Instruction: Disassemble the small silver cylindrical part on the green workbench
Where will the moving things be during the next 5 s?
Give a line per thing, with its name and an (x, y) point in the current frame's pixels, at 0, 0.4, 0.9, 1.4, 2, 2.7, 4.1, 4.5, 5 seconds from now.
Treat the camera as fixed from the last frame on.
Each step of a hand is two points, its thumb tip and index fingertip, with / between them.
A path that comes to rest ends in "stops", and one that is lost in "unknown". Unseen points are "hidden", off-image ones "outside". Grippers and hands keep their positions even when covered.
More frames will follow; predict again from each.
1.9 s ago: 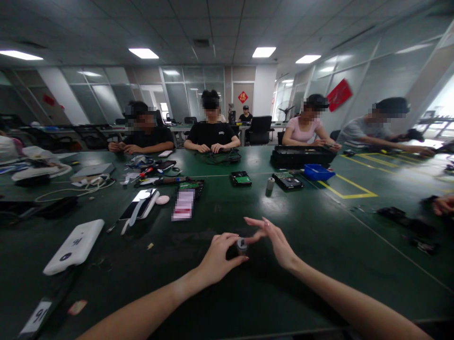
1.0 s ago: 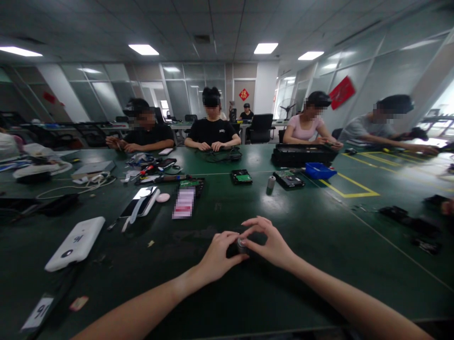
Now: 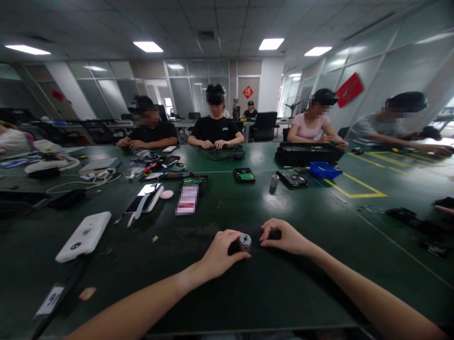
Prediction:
tiny black piece: (260, 243) (243, 235) hidden hidden hidden hidden (240, 230) (226, 240) (241, 233)
left hand: (249, 258)/(247, 239) (249, 258)/(247, 240) (249, 258)/(248, 239) (250, 261)/(249, 232) (244, 252)/(236, 223) (246, 256)/(243, 229) (237, 230)/(238, 227) (228, 247)/(229, 212) (238, 233)/(239, 228)
right hand: (263, 244)/(265, 241) (246, 237)/(256, 239) (266, 218)/(254, 225) (294, 204)/(284, 225) (288, 207)/(278, 227) (252, 251)/(245, 226) (243, 260)/(240, 241) stops

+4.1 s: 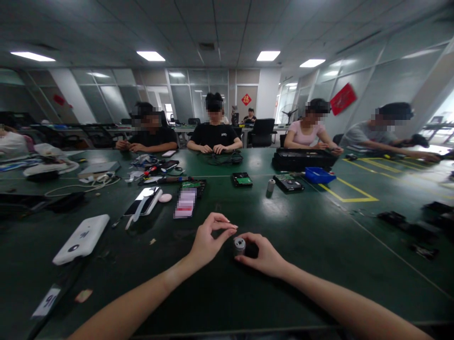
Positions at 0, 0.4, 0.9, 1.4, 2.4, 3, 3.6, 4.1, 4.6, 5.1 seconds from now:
tiny black piece: (236, 230) (223, 240) (238, 233) hidden hidden hidden hidden (256, 242) (240, 237) hidden
left hand: (234, 230)/(234, 227) (225, 247)/(227, 213) (235, 233)/(236, 229) (242, 242)/(238, 223) (243, 259)/(245, 240) stops
right hand: (239, 259)/(237, 241) (240, 259)/(237, 240) (240, 259)/(238, 241) (241, 259)/(238, 239) (264, 223)/(256, 230) (261, 224)/(253, 231) (249, 234)/(248, 227) (259, 251)/(253, 237) (241, 241)/(240, 237) (240, 240)/(242, 238)

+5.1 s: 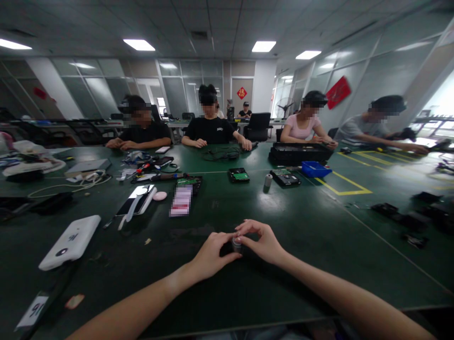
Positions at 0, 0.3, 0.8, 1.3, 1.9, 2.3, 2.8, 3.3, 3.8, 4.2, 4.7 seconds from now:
tiny black piece: hidden hidden hidden (253, 240) (237, 235) hidden hidden hidden hidden (254, 239) (244, 230)
right hand: (237, 239)/(239, 236) (260, 212)/(257, 218) (240, 237)/(240, 228) (256, 250)/(249, 235) (240, 238)/(239, 232) (238, 239)/(236, 236) (248, 225)/(245, 213) (242, 236)/(240, 223) (249, 231)/(249, 225) (259, 250)/(251, 234) (246, 234)/(246, 223)

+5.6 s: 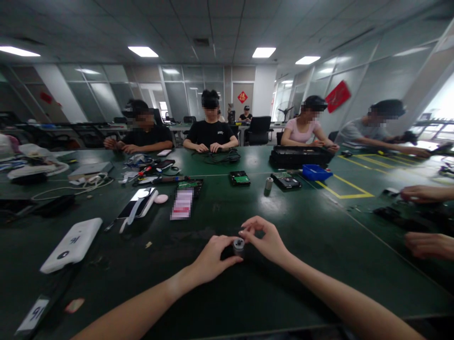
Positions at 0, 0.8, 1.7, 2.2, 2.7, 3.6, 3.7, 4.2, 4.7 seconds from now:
right hand: (241, 234)/(242, 228) (257, 234)/(260, 231) (247, 232)/(244, 230) (240, 241)/(236, 239) (246, 240)/(241, 230) (244, 246)/(237, 233) (246, 242)/(242, 235) (248, 239)/(242, 233) (243, 252)/(235, 236)

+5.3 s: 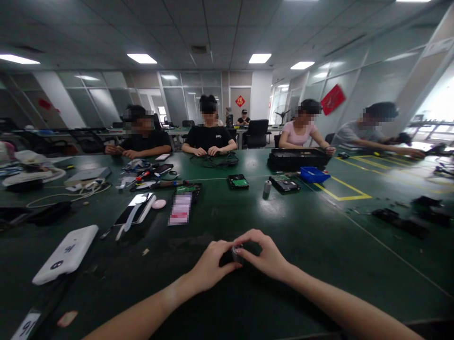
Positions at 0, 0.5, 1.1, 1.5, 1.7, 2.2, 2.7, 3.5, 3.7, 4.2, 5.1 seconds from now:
tiny black piece: hidden hidden (250, 246) (237, 243) hidden hidden hidden (250, 245) (250, 245) (238, 238) hidden
right hand: (240, 251)/(237, 242) (254, 245)/(259, 247) (252, 246)/(255, 244) (244, 245)/(248, 247) (241, 248)/(243, 251) (261, 220)/(257, 223) (237, 253)/(234, 239) (252, 252)/(248, 240) (254, 253)/(249, 239) (243, 238)/(239, 236) (250, 231)/(249, 241)

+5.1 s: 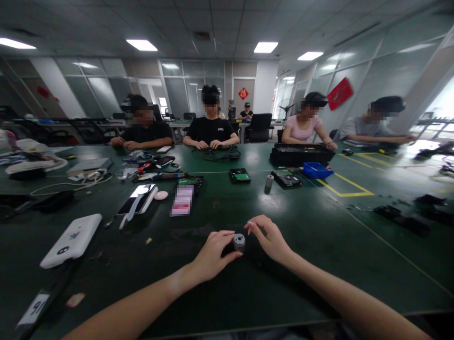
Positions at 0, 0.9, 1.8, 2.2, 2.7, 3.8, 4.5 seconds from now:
right hand: (253, 223)/(251, 233) (250, 242)/(250, 239) (243, 239)/(235, 234) (253, 220)/(247, 221) (242, 239)/(239, 236) (241, 243)/(237, 231) (241, 233)/(241, 232)

